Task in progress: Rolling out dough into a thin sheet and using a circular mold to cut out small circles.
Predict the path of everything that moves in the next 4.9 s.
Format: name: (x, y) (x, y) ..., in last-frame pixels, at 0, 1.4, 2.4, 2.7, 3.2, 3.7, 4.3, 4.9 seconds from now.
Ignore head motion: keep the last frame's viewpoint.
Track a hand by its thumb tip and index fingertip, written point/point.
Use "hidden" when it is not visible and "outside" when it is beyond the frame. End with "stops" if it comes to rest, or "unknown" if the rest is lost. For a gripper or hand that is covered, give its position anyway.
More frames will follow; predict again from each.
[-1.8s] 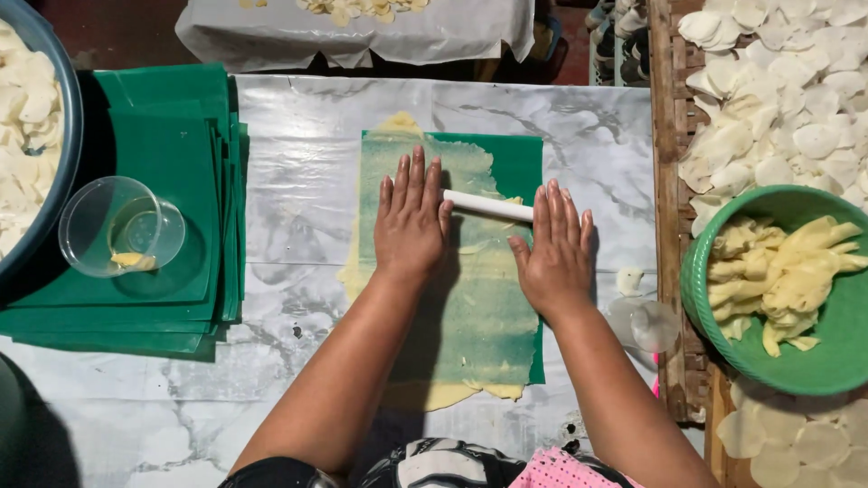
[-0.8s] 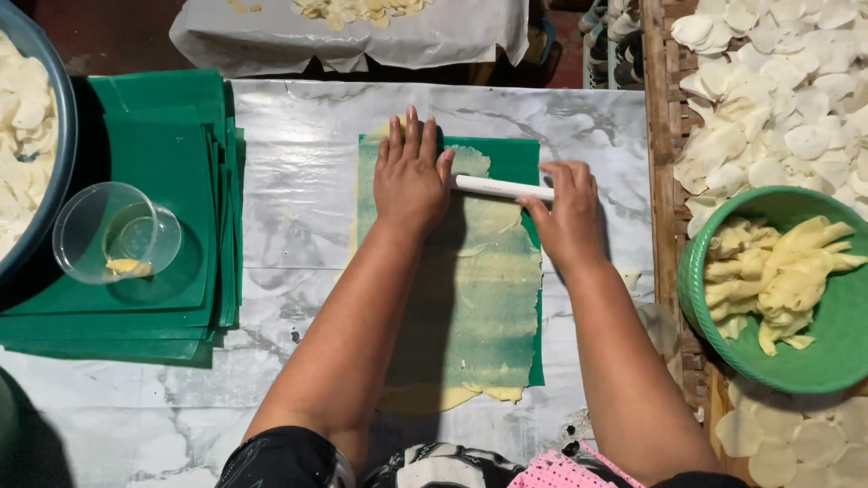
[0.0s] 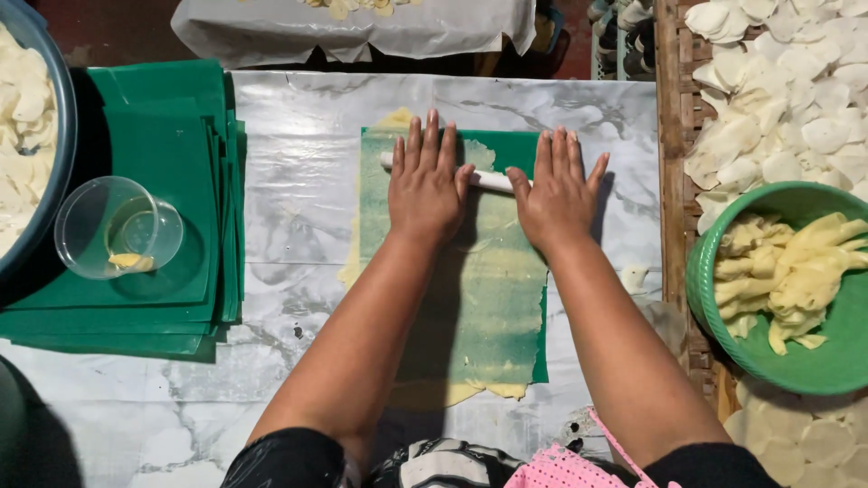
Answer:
white rolling pin: (486, 179) (586, 343) (588, 329) stops
long piece of yellow dough: hidden hidden (827, 282) (847, 302) (836, 263) (857, 240) (607, 435) (517, 377)
left hand: (468, 165)/(449, 121) (462, 341)/(442, 291) (467, 394)/(460, 331) (492, 397)/(486, 342) (496, 402)/(490, 350) (495, 402)/(489, 349) (574, 414)/(569, 376) (496, 359)/(483, 355)
right hand: (512, 170)/(548, 132) (619, 369)/(651, 333) (773, 290)/(829, 270) (844, 293)/(867, 278) (813, 276)/(817, 276) (834, 245)/(826, 247) (571, 395)/(566, 377) (555, 358)/(547, 345)

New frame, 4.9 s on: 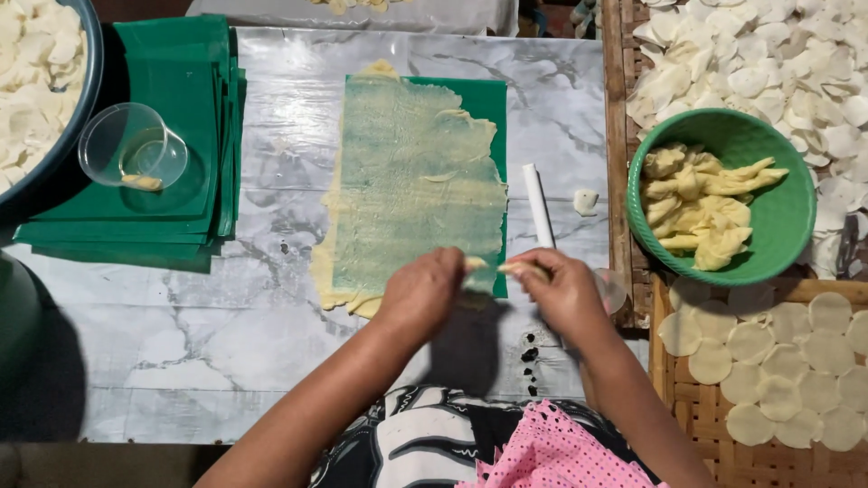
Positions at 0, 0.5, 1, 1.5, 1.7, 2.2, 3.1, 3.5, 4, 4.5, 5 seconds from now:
white rolling pin: (545, 239) (545, 239) (554, 244) (532, 228) (490, 267) (481, 277) (491, 249) (483, 237) (487, 231) (485, 246) (486, 246)
translucent plastic cup mold: (606, 290) (606, 290) (606, 290) (606, 290) (606, 290) (603, 227) (743, 176) stops
long piece of yellow dough: (472, 264) (377, 181) (374, 202) stops
small piece of yellow dough: (515, 268) (502, 234) (501, 239) stops
left hand: (461, 269)/(452, 270) (385, 196)/(366, 174) (521, 267)/(519, 221) (462, 234)/(452, 190) (458, 266)/(482, 236) (437, 274)/(457, 254) (470, 255)/(482, 226) (460, 208)/(449, 169) (464, 196)/(451, 158) (453, 208)/(439, 165) (452, 204)/(436, 161)
right hand: (517, 275)/(513, 268) (504, 250)/(514, 234) (542, 284)/(549, 246) (536, 253)/(543, 213) (491, 284)/(486, 257) (588, 254)/(592, 253) (516, 262)/(531, 220) (503, 215)/(534, 177) (517, 208)/(535, 208) (520, 225)/(539, 187) (511, 211)/(532, 173)

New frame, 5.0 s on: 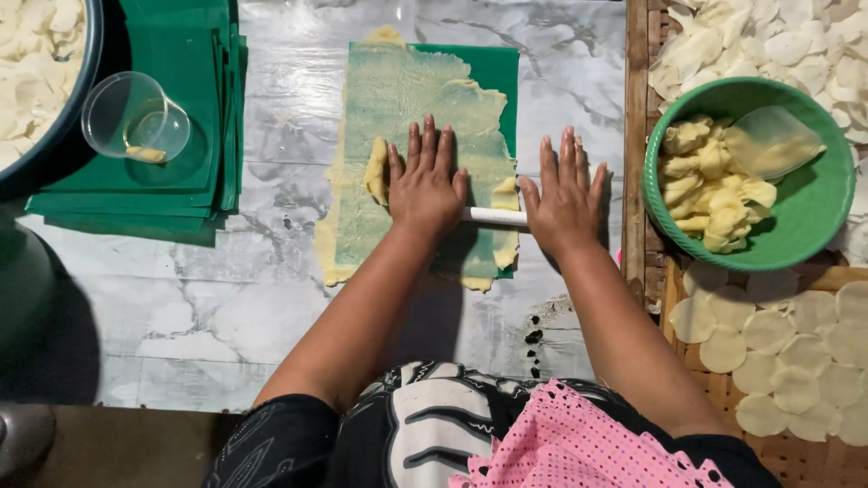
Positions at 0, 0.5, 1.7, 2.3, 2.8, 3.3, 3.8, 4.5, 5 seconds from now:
white rolling pin: (496, 217) (491, 273) (492, 198) (494, 229) (488, 267) (493, 195) (494, 205) (498, 169) (498, 162)
left hand: (461, 172)/(445, 125) (431, 273)/(439, 242) (454, 157)/(438, 111) (452, 167)/(436, 117) (451, 245)/(438, 200) (467, 146)/(454, 101) (469, 167)/(450, 122) (471, 136)/(456, 91) (470, 129)/(455, 83)
right hand: (524, 179)/(547, 137) (530, 308)/(534, 263) (521, 164)/(549, 126) (537, 178)/(560, 145) (526, 285)/(529, 252) (523, 163)/(548, 123) (516, 213)/(538, 168) (523, 186)/(550, 139) (526, 155)/(556, 112)

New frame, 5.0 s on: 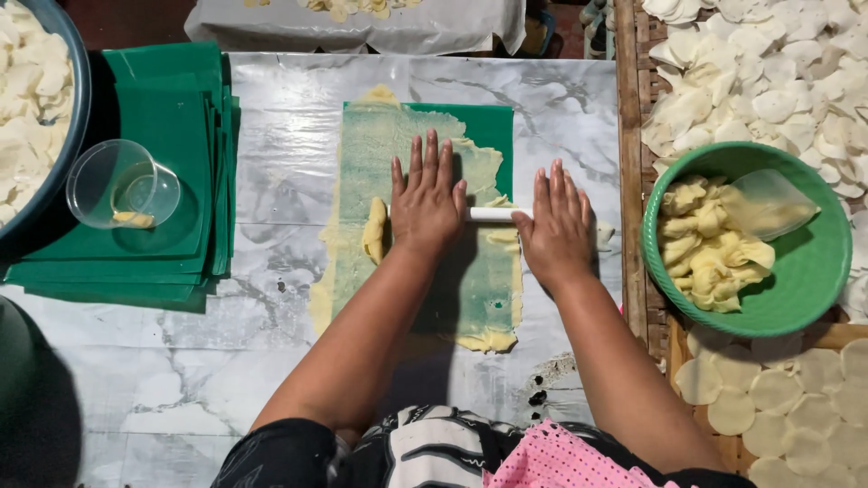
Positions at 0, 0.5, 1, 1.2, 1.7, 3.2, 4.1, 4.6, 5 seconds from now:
white rolling pin: (488, 214) (490, 214) (488, 216) (486, 233) (487, 251) (487, 290) (489, 279) (483, 263) (462, 296)
left hand: (460, 183)/(444, 139) (460, 181)/(445, 140) (450, 158)/(426, 107) (447, 199)/(432, 154) (449, 203)/(429, 159) (447, 279)/(435, 234) (452, 265)/(441, 222) (449, 227)/(433, 183) (397, 236)/(383, 206)
right hand: (515, 208)/(544, 166) (513, 218)/(546, 174) (528, 166)/(556, 129) (525, 210)/(547, 172) (526, 200)/(551, 163) (517, 303)/(543, 259) (516, 283)/(544, 239) (515, 234)/(531, 193) (528, 324)/(523, 296)

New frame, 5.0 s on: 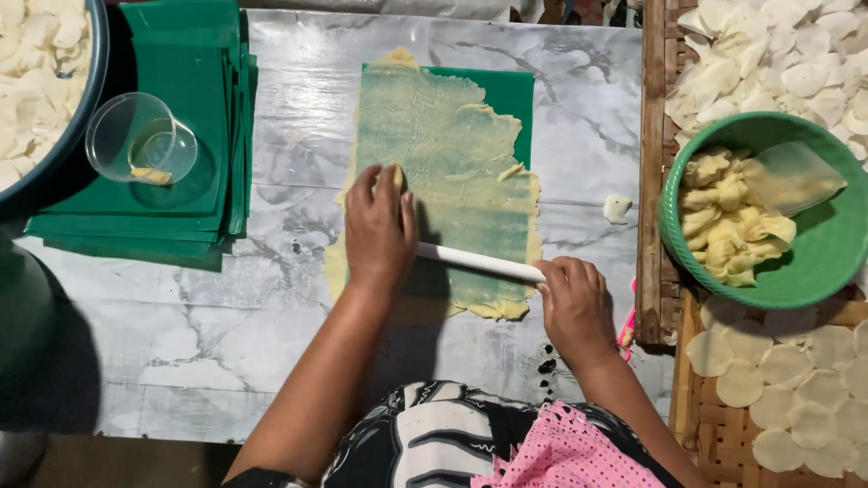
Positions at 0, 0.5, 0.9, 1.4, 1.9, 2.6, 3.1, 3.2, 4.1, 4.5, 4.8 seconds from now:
white rolling pin: (475, 260) (564, 217) (576, 205) (512, 153) (520, 149) (515, 168) (515, 174) (514, 184) (508, 213) (508, 226) (517, 204)
long piece of yellow dough: (396, 182) (427, 162) (517, 131) (527, 126) stops
left hand: (412, 196)/(399, 165) (428, 156)/(416, 140) (520, 136)/(511, 117) (416, 113)/(389, 70) (488, 114)/(467, 72) (482, 135)/(468, 92) (478, 148)/(463, 105) (479, 164)/(465, 123) (474, 206)/(461, 164) (458, 240)/(450, 204) (480, 212)/(463, 168)
right hand: (541, 290)/(537, 261) (599, 272)/(606, 256) (600, 265)/(605, 251) (573, 186)/(560, 156) (550, 128)/(581, 100) (558, 149)/(563, 165) (550, 157)/(575, 125) (548, 184)/(576, 149) (546, 206)/(569, 169) (542, 259)/(562, 217) (541, 214)/(579, 175)

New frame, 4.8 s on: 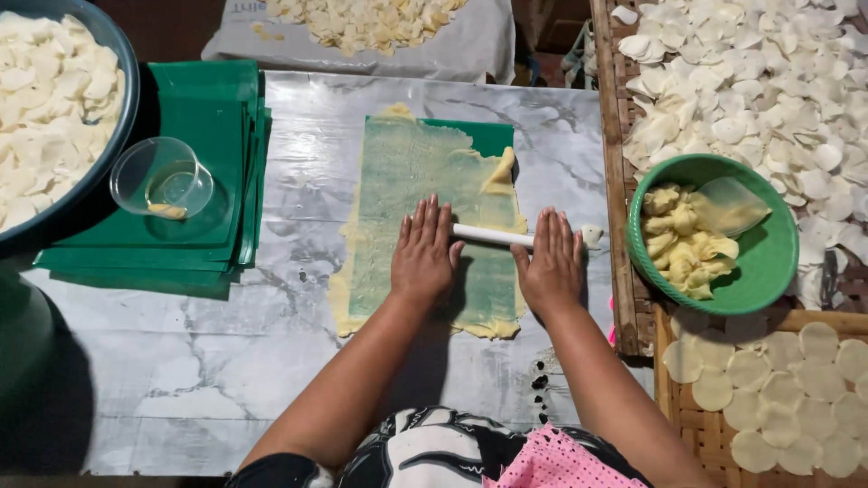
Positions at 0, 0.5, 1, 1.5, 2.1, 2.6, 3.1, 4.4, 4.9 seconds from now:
white rolling pin: (494, 236) (496, 213) (491, 232) (490, 187) (489, 209) (489, 167) (488, 168) (491, 157) (489, 171)
left hand: (460, 242)/(444, 203) (462, 167)/(449, 133) (457, 228)/(443, 192) (462, 138)/(446, 106) (455, 179)/(440, 144) (453, 139)/(448, 98) (459, 130)/(448, 89) (456, 119)/(445, 79) (455, 158)/(440, 125)
right hand: (515, 244)/(547, 210) (527, 172)/(542, 148) (520, 233)/(542, 200) (523, 133)/(536, 109) (511, 212)/(525, 187) (515, 153)/(527, 159) (522, 146)/(532, 144) (524, 136)/(544, 114) (518, 182)/(547, 152)

